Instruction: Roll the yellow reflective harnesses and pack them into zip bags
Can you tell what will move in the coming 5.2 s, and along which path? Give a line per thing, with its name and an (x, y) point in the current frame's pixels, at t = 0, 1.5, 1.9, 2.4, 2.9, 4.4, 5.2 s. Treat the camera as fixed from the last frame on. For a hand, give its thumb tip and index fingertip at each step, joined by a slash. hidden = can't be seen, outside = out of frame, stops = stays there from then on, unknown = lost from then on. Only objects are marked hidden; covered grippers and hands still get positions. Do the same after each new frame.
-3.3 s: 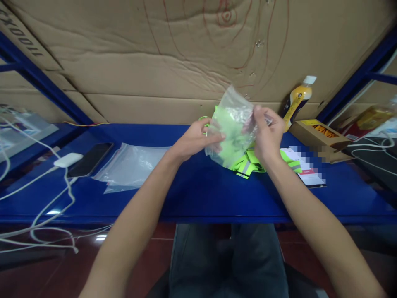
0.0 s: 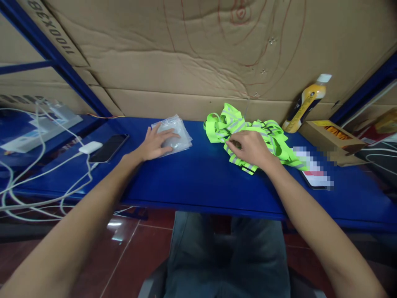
clear zip bag: (172, 135) (166, 128) stops
stack of clear zip bags: (173, 138) (166, 130) stops
yellow reflective harness: (268, 141) (249, 127) (249, 114) (270, 55) (255, 79) (246, 108) (236, 148)
pile of yellow reflective harnesses: (232, 132) (221, 120) stops
left hand: (175, 147)/(180, 138) (238, 145)/(237, 119) (240, 131)/(235, 107) (252, 64)/(243, 75) (220, 29)/(218, 60) (198, 46)/(199, 45) (232, 142)/(235, 132)
right hand: (227, 142)/(231, 148) (233, 135)/(238, 123) (252, 94)/(256, 106) (289, 21)/outside (276, 70)/(268, 60) (254, 69)/(253, 93) (236, 134)/(242, 143)

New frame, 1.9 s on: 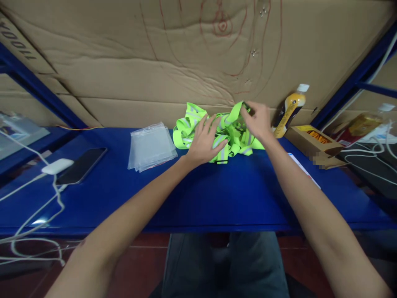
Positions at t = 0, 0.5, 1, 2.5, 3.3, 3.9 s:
yellow reflective harness: (237, 124) (253, 73) (241, 96) (231, 124) (226, 161) (224, 161)
left hand: (229, 140)/(223, 117) (237, 76)/(228, 86) (201, 42)/(202, 71) (179, 58)/(180, 56) (221, 152)/(224, 143) (220, 150)/(217, 142)
right hand: (239, 104)/(244, 115) (268, 37)/(271, 15) (260, 81)/(252, 72) (238, 82)/(239, 105) (225, 145)/(232, 153) (224, 138)/(232, 148)

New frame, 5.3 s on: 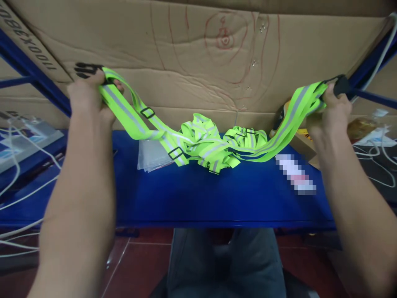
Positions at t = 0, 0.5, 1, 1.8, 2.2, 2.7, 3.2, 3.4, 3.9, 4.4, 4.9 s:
yellow reflective harness: hidden hidden (226, 146) (230, 161) (229, 162) (221, 160) (221, 160) (218, 159) (223, 147) (217, 155) (219, 158)

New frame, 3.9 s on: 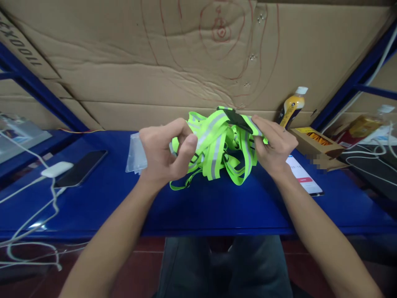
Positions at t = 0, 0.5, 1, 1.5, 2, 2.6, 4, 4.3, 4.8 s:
yellow reflective harness: (220, 145) (214, 154) (216, 158) (217, 154) (217, 153) (217, 150) (220, 151) (216, 148) (219, 145)
left hand: (201, 134)/(190, 147) (212, 131)/(213, 130) (217, 133)/(220, 152) (219, 152)/(217, 145) (224, 147)/(223, 140) (223, 160)/(218, 150) (221, 138)/(216, 153) (221, 146)/(216, 141) (223, 151)/(216, 139)
right hand: (260, 132)/(247, 119) (229, 148)/(225, 127) (239, 143)/(228, 138) (227, 145)/(225, 132) (233, 149)/(224, 142) (219, 162)/(215, 139) (236, 150)/(218, 146) (222, 162)/(213, 138) (221, 154)/(223, 134)

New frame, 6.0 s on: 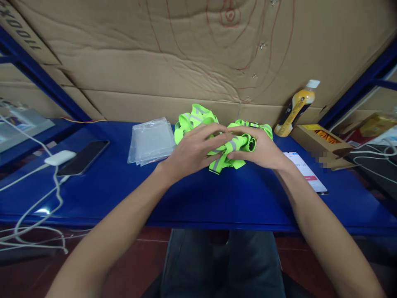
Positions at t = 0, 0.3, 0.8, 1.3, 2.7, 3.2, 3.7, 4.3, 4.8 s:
yellow reflective harness: (232, 146) (228, 141) (223, 139) (227, 140) (227, 145) (217, 150) (224, 141) stops
left hand: (226, 152)/(234, 142) (233, 159)/(234, 131) (225, 131)/(218, 136) (233, 155)/(234, 137) unknown
right hand: (225, 159)/(224, 134) (227, 154)/(235, 148) (224, 154)/(219, 130) (220, 154)/(229, 134) (215, 157)/(222, 142) (208, 167)/(208, 133) (217, 152)/(223, 134) (217, 152)/(226, 123) (231, 148)/(222, 127)

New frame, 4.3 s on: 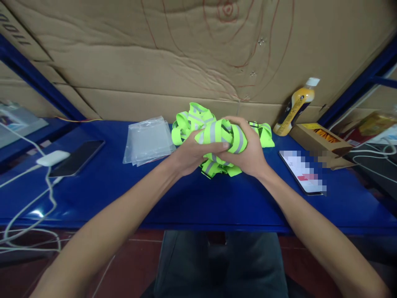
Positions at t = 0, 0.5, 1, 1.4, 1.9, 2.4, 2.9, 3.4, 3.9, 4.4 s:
yellow reflective harness: (221, 137) (220, 139) (219, 142) (218, 139) (219, 144) (214, 144) (215, 145) (218, 140) (222, 139) (221, 144)
left hand: (231, 146)/(229, 134) (235, 148)/(234, 135) (237, 150)/(234, 137) (233, 143)/(228, 134) (192, 109)/(219, 121) (198, 116)/(218, 122) (217, 120)/(226, 126) (230, 135)/(230, 140) (233, 144)/(229, 138) (211, 116)/(230, 134)
right hand: (214, 152)/(223, 122) (229, 148)/(219, 126) (233, 125)/(221, 131) (204, 160)/(213, 114) (201, 155)/(215, 135) (199, 162)/(207, 128) (198, 172)/(203, 126) (203, 159)/(212, 120) (218, 153)/(221, 120) (217, 155)/(218, 126)

